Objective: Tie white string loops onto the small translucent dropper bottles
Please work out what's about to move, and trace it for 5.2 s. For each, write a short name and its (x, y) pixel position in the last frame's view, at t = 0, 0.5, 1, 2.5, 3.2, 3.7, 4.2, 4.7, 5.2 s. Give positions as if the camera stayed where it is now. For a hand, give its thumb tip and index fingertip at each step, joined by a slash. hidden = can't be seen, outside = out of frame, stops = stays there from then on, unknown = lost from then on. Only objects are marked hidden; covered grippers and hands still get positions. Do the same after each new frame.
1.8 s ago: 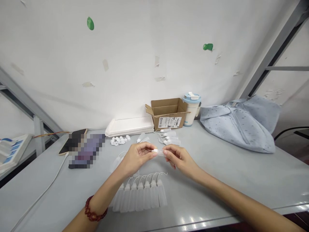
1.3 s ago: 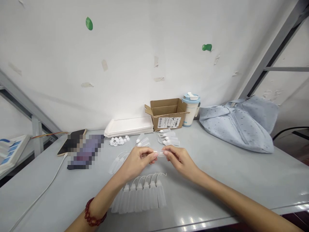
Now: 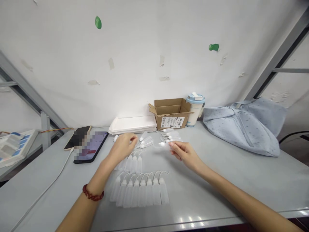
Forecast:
translucent dropper bottle: (167, 146) (171, 136) (169, 129) stops
translucent dropper bottle: (164, 193) (164, 193) (164, 193) hidden (166, 187) (167, 154) (165, 157) (163, 155) (162, 154)
small white bottle cap: (162, 144) (167, 136) (165, 130) hidden hidden hidden hidden hidden hidden
small white bottle cap: hidden hidden hidden hidden (142, 140) (153, 149) (156, 150) (157, 153) (158, 154)
left hand: (137, 138)/(138, 142) (127, 140)/(127, 141) (128, 141)/(128, 141) (129, 139)/(129, 140) (143, 141)/(143, 141) (154, 151)/(153, 150) (156, 152)/(156, 150) (158, 155)/(158, 155) (160, 155)/(158, 158)
right hand: (171, 143)/(173, 155) (174, 139)/(170, 135) (174, 129)/(170, 127) unknown

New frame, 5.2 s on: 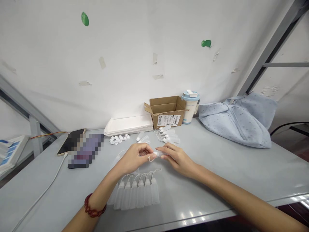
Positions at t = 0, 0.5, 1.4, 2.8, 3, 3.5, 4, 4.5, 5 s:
right hand: (163, 156)/(156, 151) (163, 150)/(167, 162) (162, 148)/(167, 155) (161, 153)/(160, 154) (163, 149)/(166, 159) (162, 151)/(162, 155) (163, 149)/(166, 158) (163, 149)/(166, 158) (163, 148)/(173, 157)

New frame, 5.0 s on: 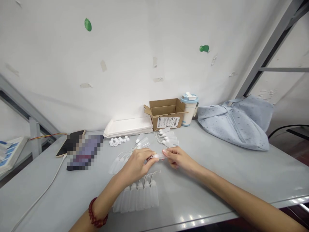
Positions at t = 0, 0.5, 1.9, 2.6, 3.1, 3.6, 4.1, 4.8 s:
translucent dropper bottle: (162, 157) (168, 144) (165, 150) stops
translucent dropper bottle: (154, 196) (154, 196) (154, 196) (159, 188) (160, 166) (159, 166) (161, 165) (161, 162)
small white bottle cap: (156, 156) (163, 141) (159, 148) stops
small white bottle cap: hidden hidden (144, 146) (146, 148) (155, 156) (155, 157) (153, 153) (153, 151)
left hand: (157, 158)/(158, 162) (127, 139)/(131, 139) (145, 147)/(145, 145) (147, 148)/(148, 147) (157, 156)/(156, 154) (158, 158)/(158, 158) (155, 152)/(154, 150) (155, 151)/(153, 157)
right hand: (162, 150)/(172, 159) (171, 138)/(168, 136) (163, 198)/(153, 197) (160, 199)/(156, 202) (159, 174)/(158, 173) (162, 175)/(160, 174) (162, 164)/(161, 167) (161, 160)/(163, 163)

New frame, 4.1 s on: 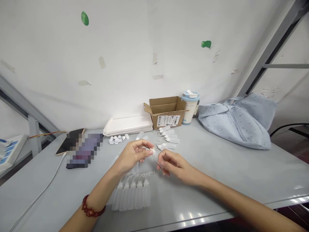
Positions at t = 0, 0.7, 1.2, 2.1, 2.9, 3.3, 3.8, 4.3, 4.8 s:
translucent dropper bottle: (161, 164) (160, 160) (158, 161) (160, 155) (161, 154) (161, 154) (161, 152) (166, 149) (164, 150)
small white bottle cap: (153, 151) (153, 149) (152, 153) (154, 154) (155, 153) (156, 154) (156, 152) (159, 147) (159, 147)
left hand: (155, 151)/(153, 148) (155, 150)/(153, 155) (155, 152)/(154, 153) (157, 155)/(156, 157) (158, 152)/(157, 159) (158, 152)/(156, 162) (157, 152)/(156, 154) (127, 139)/(132, 137) (126, 139)/(130, 136)
right hand: (161, 162)/(161, 165) (161, 158)/(163, 161) (160, 160)/(163, 162) (164, 151)/(162, 156) (164, 148)/(167, 159) (164, 149)/(162, 155) (165, 145)/(168, 158) (170, 140)/(169, 138) (169, 142)/(168, 139)

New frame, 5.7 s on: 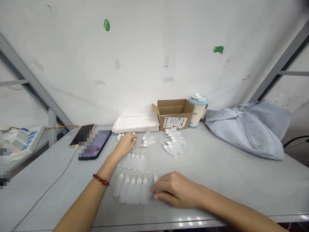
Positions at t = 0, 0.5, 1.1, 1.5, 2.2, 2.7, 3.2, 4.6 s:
translucent dropper bottle: (156, 185) (162, 165) (168, 160) (167, 158) (168, 157) (166, 155) stops
left hand: (136, 139)/(139, 138) (158, 151)/(161, 151) (161, 155)/(162, 152) (163, 151)/(162, 159) (163, 154)/(163, 156) (163, 149)/(158, 158) (163, 151)/(163, 155) (165, 151)/(161, 164)
right hand: (156, 197)/(153, 197) (163, 174)/(160, 173) (169, 157)/(170, 158) (169, 157)/(171, 157) (170, 156)/(171, 157) (168, 154)/(169, 152) (169, 152)/(165, 155) (171, 148)/(174, 161)

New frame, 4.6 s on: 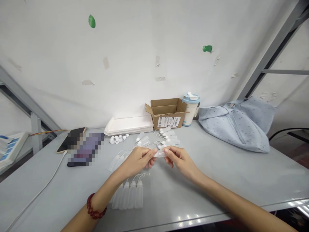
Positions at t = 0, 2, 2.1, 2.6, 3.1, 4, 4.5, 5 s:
translucent dropper bottle: (160, 153) (168, 139) (168, 138) (169, 134) stops
translucent dropper bottle: (139, 196) (139, 196) (139, 196) (139, 196) (139, 196) (148, 182) (158, 160) (158, 161)
small white bottle cap: (155, 153) (165, 138) (166, 137) hidden hidden hidden hidden hidden
small white bottle cap: hidden hidden hidden hidden hidden (145, 142) (149, 150) (152, 154)
right hand: (164, 148)/(167, 161) (174, 135)/(173, 139) (173, 136)/(173, 137) (170, 143)/(169, 140) (148, 199)/(140, 189) (148, 197)/(147, 191) (159, 167)/(155, 167) (164, 165)/(163, 166)

